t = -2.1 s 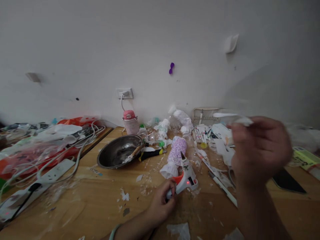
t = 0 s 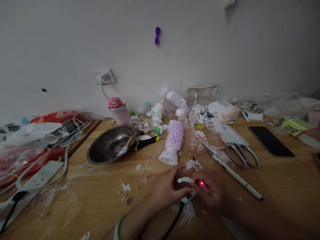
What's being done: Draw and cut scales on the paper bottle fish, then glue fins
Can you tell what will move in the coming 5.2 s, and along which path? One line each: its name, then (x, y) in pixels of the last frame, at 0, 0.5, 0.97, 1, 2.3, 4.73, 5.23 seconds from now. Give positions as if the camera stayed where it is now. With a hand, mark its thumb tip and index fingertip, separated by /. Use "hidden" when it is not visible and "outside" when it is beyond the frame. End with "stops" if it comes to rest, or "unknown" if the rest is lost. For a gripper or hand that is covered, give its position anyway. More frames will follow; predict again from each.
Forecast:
white and orange hot glue gun: (196, 181) (199, 180) (200, 179) (200, 179) (213, 149) (226, 146) (199, 176)
small white paper fin piece: (185, 181) (181, 171) (174, 163) (174, 163) (181, 170) hidden hidden
left hand: (190, 191)/(187, 169) (178, 167)/(176, 172) (173, 160)/(170, 163) (173, 160)/(170, 163) (180, 167)/(176, 168) unknown
right hand: (191, 184)/(190, 185) (187, 198)/(185, 185) (202, 194)/(187, 184) (201, 194)/(187, 183) (206, 161)/(219, 162) (219, 162)/(210, 155) (194, 200)/(186, 189)

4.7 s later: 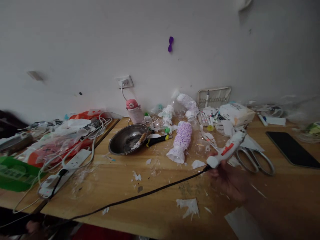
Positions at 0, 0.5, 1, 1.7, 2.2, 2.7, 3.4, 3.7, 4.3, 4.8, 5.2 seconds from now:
white and orange hot glue gun: (231, 147) (202, 173) (236, 139) (214, 147) (211, 151) (214, 151) (213, 150) (211, 149) (214, 151) (213, 150) (219, 142)
small white paper fin piece: hidden hidden hidden (198, 165) (197, 166) (198, 165) (197, 164) (197, 165) (195, 165) (192, 162) (186, 155)
right hand: (222, 161)/(215, 155) (196, 193)/(189, 183) (224, 144)/(223, 143) (205, 159)/(206, 160) (201, 166)/(203, 163) (202, 166)/(207, 165) (202, 162)/(207, 163) (201, 167)/(204, 163) (201, 165)/(203, 163) (205, 159)/(204, 160) (209, 155)/(214, 157)

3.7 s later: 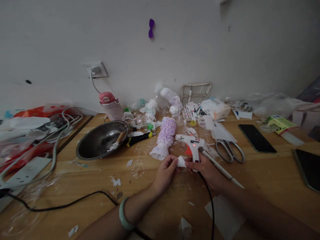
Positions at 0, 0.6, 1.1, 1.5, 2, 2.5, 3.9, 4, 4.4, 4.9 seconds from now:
white and orange hot glue gun: (194, 145) (197, 146) (196, 145) (202, 137) (196, 147) (196, 147) (195, 147) (195, 147) (194, 147) (199, 147)
small white paper fin piece: (182, 161) (179, 161) (177, 159) (170, 152) (179, 161) (181, 165) (182, 161) (183, 161) (184, 162) (183, 159)
left hand: (180, 158)/(178, 164) (190, 167)/(183, 162) (185, 161)/(181, 163) (171, 153)/(173, 160) (183, 161)/(180, 162) (187, 166)/(183, 169) (183, 167)/(182, 167) (183, 167)/(183, 168) (184, 167)/(185, 165) (182, 159)/(177, 161)
right hand: (185, 163)/(188, 159) (185, 161)/(187, 158) (189, 155)/(188, 155) (193, 151)/(197, 152) (185, 160)/(190, 160) (185, 163)/(189, 159) (185, 161)/(189, 159) (185, 161)/(189, 159) (185, 161)/(188, 159) (188, 159)/(192, 159)

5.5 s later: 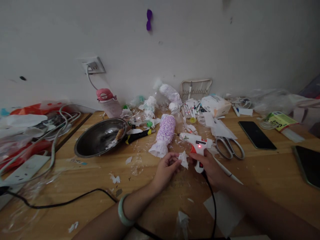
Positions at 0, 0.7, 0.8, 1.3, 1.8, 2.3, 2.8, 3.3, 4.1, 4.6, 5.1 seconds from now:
white and orange hot glue gun: (198, 145) (193, 146) (193, 146) (196, 144) (195, 145) (194, 146) (193, 147) (195, 145) (192, 147) (193, 147) (196, 145)
small white paper fin piece: (183, 159) (183, 171) (183, 171) (184, 167) (186, 167) (184, 167) (184, 170) (181, 164) (182, 170) (182, 169) (183, 165)
left hand: (184, 160)/(179, 158) (182, 162)/(185, 161) (182, 162)/(185, 162) (184, 160)/(182, 169) (185, 162)/(183, 169) (184, 161)/(180, 169) (186, 161)/(183, 168) (183, 159)/(180, 163) (184, 163)/(181, 167) (183, 163)/(179, 160) (181, 167)/(184, 161)
right hand: (189, 153)/(193, 156) (183, 160)/(185, 157) (183, 161)/(184, 156) (186, 157)/(189, 154) (186, 155)/(187, 153) (184, 160)/(186, 159) (183, 162)/(186, 160) (185, 157)/(188, 155) (183, 163)/(183, 157) (183, 163)/(183, 156) (185, 158)/(187, 152)

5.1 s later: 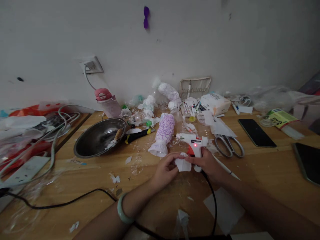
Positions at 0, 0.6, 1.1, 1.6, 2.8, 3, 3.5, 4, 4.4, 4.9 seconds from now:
white and orange hot glue gun: (195, 143) (191, 147) (192, 145) (190, 145) (191, 145) (190, 146) (189, 147) (192, 146) stops
left hand: (181, 166)/(184, 160) (185, 161)/(179, 158) (182, 158)/(177, 161) (180, 157)/(176, 159) (182, 159)/(175, 160) (183, 160)/(176, 162) (184, 160)/(177, 162) (183, 158)/(176, 161) (184, 159)/(177, 162) (185, 161)/(178, 163)
right hand: (184, 157)/(186, 151) (182, 163)/(182, 158) (185, 159)/(186, 158) (183, 163)/(185, 156) (184, 157)/(185, 157) (183, 160)/(183, 156) (183, 162)/(182, 154) (184, 162)/(186, 158) stops

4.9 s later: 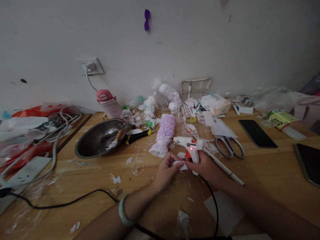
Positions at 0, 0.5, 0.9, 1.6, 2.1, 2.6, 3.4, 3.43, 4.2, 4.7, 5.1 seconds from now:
white and orange hot glue gun: (191, 146) (195, 145) (191, 147) (200, 145) (198, 148) (196, 147) (194, 146) (195, 146) (195, 143) (196, 143) (194, 145)
small white paper fin piece: (181, 165) (180, 163) (179, 163) (182, 158) (183, 156) (184, 159) (186, 161) (186, 161) (185, 161) (183, 161) (182, 159)
left hand: (185, 162)/(178, 164) (184, 159)/(177, 161) (183, 160)/(177, 162) (183, 160)/(174, 163) (187, 166)/(183, 159) (187, 166)/(183, 166) (186, 163)/(183, 167) (186, 163)/(183, 166) (184, 161)/(178, 162) (183, 160)/(177, 162) (179, 158)/(174, 160)
right hand: (184, 162)/(186, 159) (186, 159)/(188, 158) (183, 162)/(185, 160) (188, 157)/(191, 157) (188, 161)/(189, 160) (184, 162)/(188, 156) (185, 160)/(188, 157) (186, 159)/(188, 156) (187, 157)/(189, 155) (187, 155)/(191, 155) (185, 158)/(187, 155)

